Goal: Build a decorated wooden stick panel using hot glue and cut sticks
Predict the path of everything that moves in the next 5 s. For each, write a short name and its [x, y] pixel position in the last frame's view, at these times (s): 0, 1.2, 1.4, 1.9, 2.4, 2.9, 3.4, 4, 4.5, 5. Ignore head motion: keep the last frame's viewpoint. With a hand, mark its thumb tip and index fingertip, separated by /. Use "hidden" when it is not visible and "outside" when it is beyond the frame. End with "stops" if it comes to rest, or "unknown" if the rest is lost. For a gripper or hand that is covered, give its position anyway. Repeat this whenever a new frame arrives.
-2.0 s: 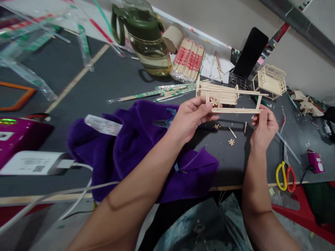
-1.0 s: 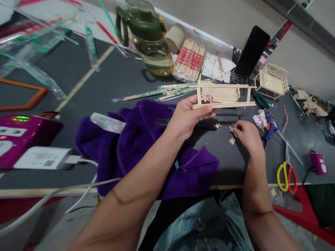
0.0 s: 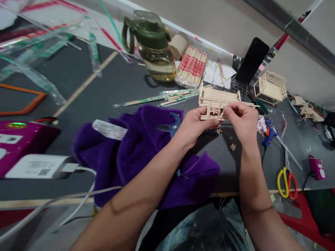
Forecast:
short cut wooden stick: [221, 112] [221, 111] [221, 111] [221, 111] [220, 111] [220, 110] [217, 110] stops
left hand: [225, 123]/[221, 112] [226, 124]/[221, 113] [225, 123]/[221, 113] [224, 124]/[221, 114] [223, 124]/[222, 113] [225, 123]/[221, 111] [225, 119]/[219, 112] stops
right hand: [224, 107]/[223, 111] [222, 107]/[221, 111] [222, 108]/[221, 111] [222, 108]/[221, 112] [222, 107]/[220, 111] [223, 107]/[220, 110] [219, 106]/[216, 110] [242, 110]/[231, 108] unknown

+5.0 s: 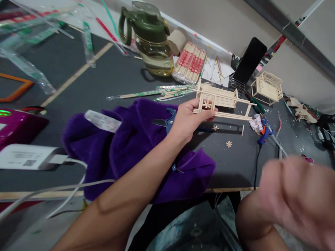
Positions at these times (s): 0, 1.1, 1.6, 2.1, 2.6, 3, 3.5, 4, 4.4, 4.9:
short cut wooden stick: [214, 103] [219, 109] [218, 109] [219, 110] [219, 110] [218, 109] [217, 109] [215, 104] [216, 107] [218, 107]
left hand: [221, 113]/[214, 108] [225, 120]/[220, 112] [218, 116]/[220, 112] [219, 116]/[220, 113] [219, 116]/[219, 113] [221, 118]/[218, 112] [221, 117]/[217, 111] [219, 112]/[214, 108] [223, 113]/[216, 110] [220, 114]/[217, 110]
right hand: [244, 166]/[243, 172] [223, 108]/[220, 114] [222, 107]/[219, 112] [223, 108]/[221, 114] [222, 107]/[219, 114] [221, 107]/[218, 113] [220, 107]/[217, 113] [228, 107]/[224, 112] [219, 104]/[214, 107] [231, 106]/[226, 105]

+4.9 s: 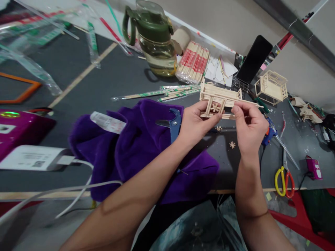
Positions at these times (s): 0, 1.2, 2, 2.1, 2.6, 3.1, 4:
ladder-like wooden stick panel: [231, 109] [231, 115] [237, 108] [241, 106] [251, 106] [245, 111] [238, 113]
short cut wooden stick: [222, 107] [225, 111] [222, 101] [226, 100] [237, 98] [233, 105] [230, 111]
left hand: [225, 115]/[221, 111] [228, 121]/[223, 112] [230, 112]/[220, 105] [234, 111]/[225, 104] [242, 110]/[233, 100] [237, 117]/[229, 107] [230, 105]/[228, 109]
right hand: [236, 107]/[231, 106] [229, 114]/[224, 94] [249, 126]/[252, 118] [243, 125]/[244, 116] [249, 112]/[244, 108] [247, 124]/[241, 125] [232, 107]/[231, 115]

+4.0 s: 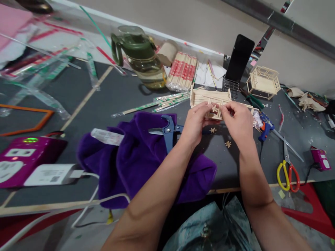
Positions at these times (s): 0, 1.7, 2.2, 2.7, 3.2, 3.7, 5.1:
ladder-like wooden stick panel: [226, 112] [230, 109] [228, 108] [229, 114] [228, 104] [217, 88] [216, 106]
short cut wooden stick: [219, 112] [217, 106] [216, 105] [217, 108] [213, 99] [193, 87] [202, 96]
blue-handled cutter: [170, 131] [170, 131] [170, 131] [170, 131] [170, 131] [190, 140] [277, 138]
left hand: [215, 105]/[216, 109] [223, 114]/[215, 108] [221, 113]/[213, 107] [223, 115]/[215, 110] [218, 109]/[209, 100] [201, 99]/[190, 87] [205, 107]/[197, 94]

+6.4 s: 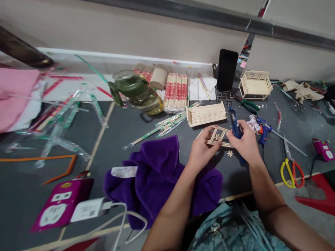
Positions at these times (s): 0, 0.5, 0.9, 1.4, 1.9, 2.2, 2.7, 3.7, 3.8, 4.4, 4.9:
short cut wooden stick: [222, 137] [224, 137] [235, 135] [231, 138] [221, 137] [222, 140] [217, 141] hidden hidden [219, 134] [212, 134]
blue-handled cutter: [237, 131] [233, 128] [249, 126] [246, 131] [237, 140] [230, 142] [229, 143] [230, 146] [229, 147] [239, 146] [221, 174]
left hand: [221, 143]/[218, 128] [223, 143]/[220, 128] [218, 132]/[216, 130] [211, 132]/[212, 130] [222, 138]/[224, 139] [222, 141]/[224, 142] [219, 142]/[225, 145] [222, 146]/[222, 153] [223, 146]/[223, 153] [220, 138]/[221, 139] [218, 136]/[214, 133]
right hand: [228, 133]/[232, 128] [227, 132]/[232, 127] [240, 130]/[245, 125] [235, 133]/[240, 129] [232, 146]/[229, 132] [231, 147]/[225, 129] [230, 147]/[224, 131] [229, 153]/[228, 139] [229, 152]/[229, 143] [236, 152]/[236, 146] [211, 188]/[216, 166]

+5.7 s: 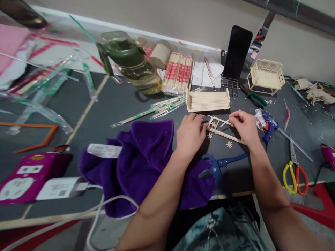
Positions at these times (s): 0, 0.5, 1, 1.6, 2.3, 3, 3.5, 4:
left hand: [206, 124]/[207, 120] [211, 132]/[210, 119] [209, 125]/[212, 120] [210, 123]/[211, 121] [209, 124]/[211, 121] [208, 122]/[212, 121] [209, 123]/[212, 120] [213, 120]/[218, 118]
right hand: [230, 119]/[228, 120] [225, 121]/[222, 123] [233, 118]/[230, 120] [233, 125]/[231, 129] [229, 127]/[228, 131] [234, 123]/[231, 126] [233, 121]/[229, 124] [227, 118]/[222, 121]

